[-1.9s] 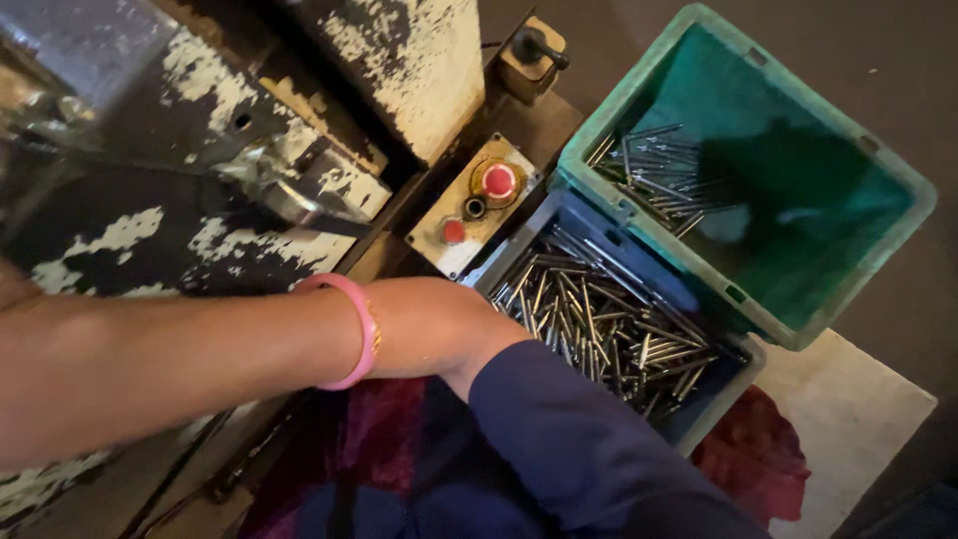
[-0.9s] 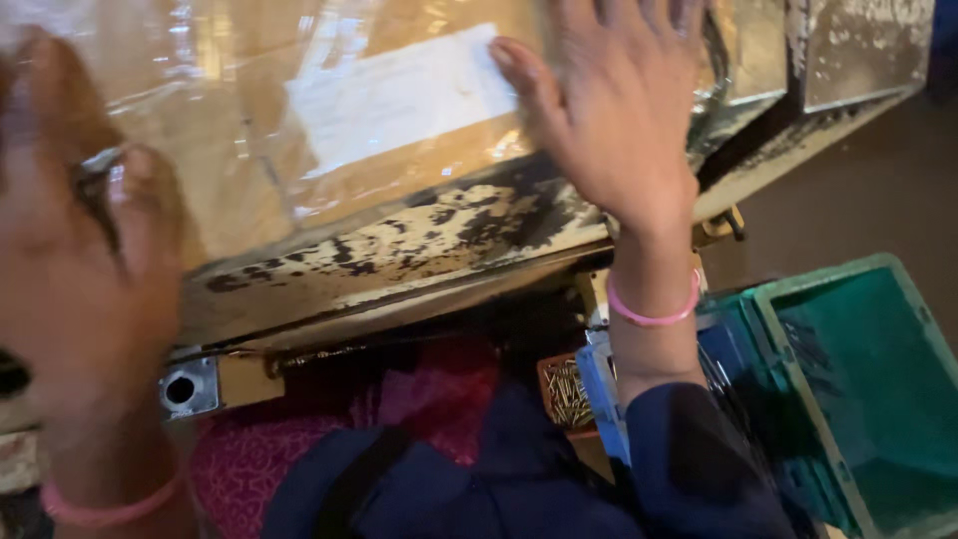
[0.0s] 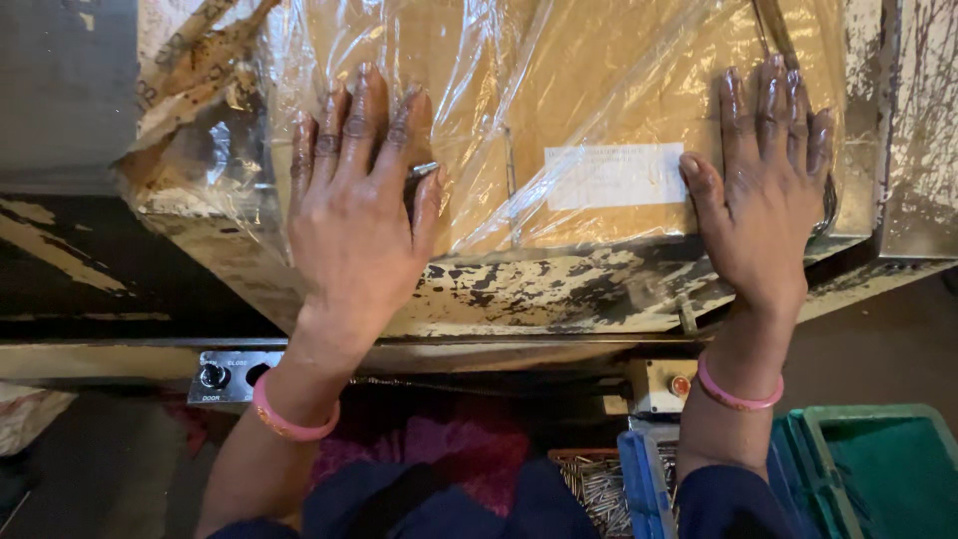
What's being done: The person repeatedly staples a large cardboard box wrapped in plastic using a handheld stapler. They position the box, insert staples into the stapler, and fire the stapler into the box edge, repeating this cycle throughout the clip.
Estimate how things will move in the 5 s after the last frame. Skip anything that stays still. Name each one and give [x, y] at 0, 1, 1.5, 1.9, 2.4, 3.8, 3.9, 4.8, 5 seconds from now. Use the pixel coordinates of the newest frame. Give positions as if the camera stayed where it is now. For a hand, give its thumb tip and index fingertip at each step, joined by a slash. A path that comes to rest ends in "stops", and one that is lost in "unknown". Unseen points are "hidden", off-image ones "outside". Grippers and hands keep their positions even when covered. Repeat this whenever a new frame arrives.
slim steel shaft: [422, 169] [423, 168] [425, 167] [422, 166] [419, 168] [406, 166] [409, 164] [706, 368] [734, 367]
left hand: [435, 169]/[413, 85] [436, 171]/[412, 85] [439, 166]/[415, 84] [435, 170]/[411, 84] [432, 164]/[411, 88] [418, 163]/[394, 94] [424, 159]/[397, 91] [725, 391]/[755, 356] [732, 342]/[732, 315]
right hand: [688, 156]/[731, 72] [686, 153]/[728, 71] [689, 151]/[731, 69] [686, 153]/[729, 73] [686, 152]/[728, 71] [681, 151]/[723, 75] [684, 150]/[727, 71] [651, 383]/[656, 358] [699, 384]/[693, 368]

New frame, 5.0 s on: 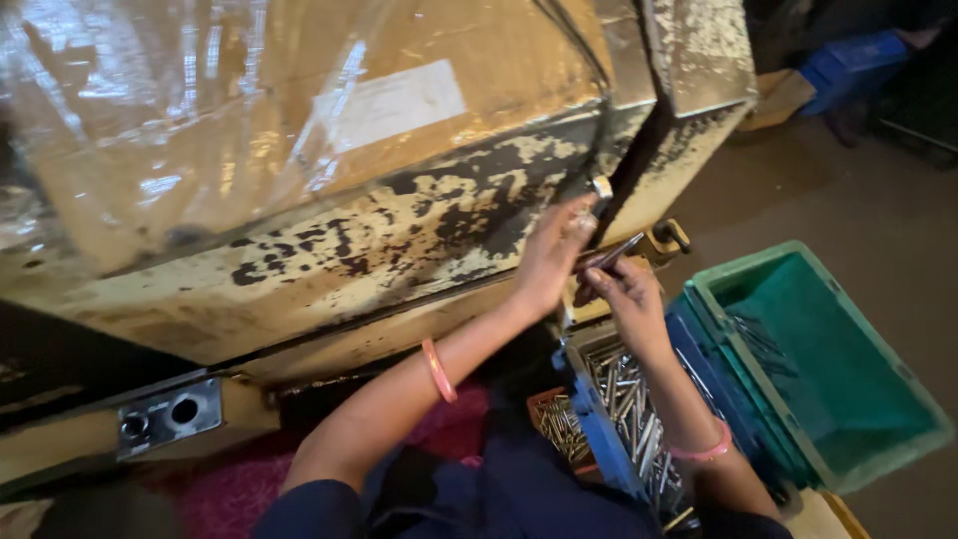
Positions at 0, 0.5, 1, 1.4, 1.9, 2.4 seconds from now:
sliding machine door covered with plastic-wrapped cardboard: [299, 150] [301, 163] [63, 207] outside outside outside
slim steel shaft: [617, 252] [677, 263] [591, 229] [405, 145] [365, 94] [323, 43]
left hand: [592, 226]/[592, 204] [624, 170]/[623, 201] [419, 218]/[430, 240] [251, 272]/[271, 299] [259, 301]/[280, 321] [251, 323]/[274, 334]
right hand: [593, 276]/[586, 265] [667, 269]/[659, 257] [591, 229]/[585, 225] [400, 137]/[390, 134] [291, 2]/[277, 6] outside

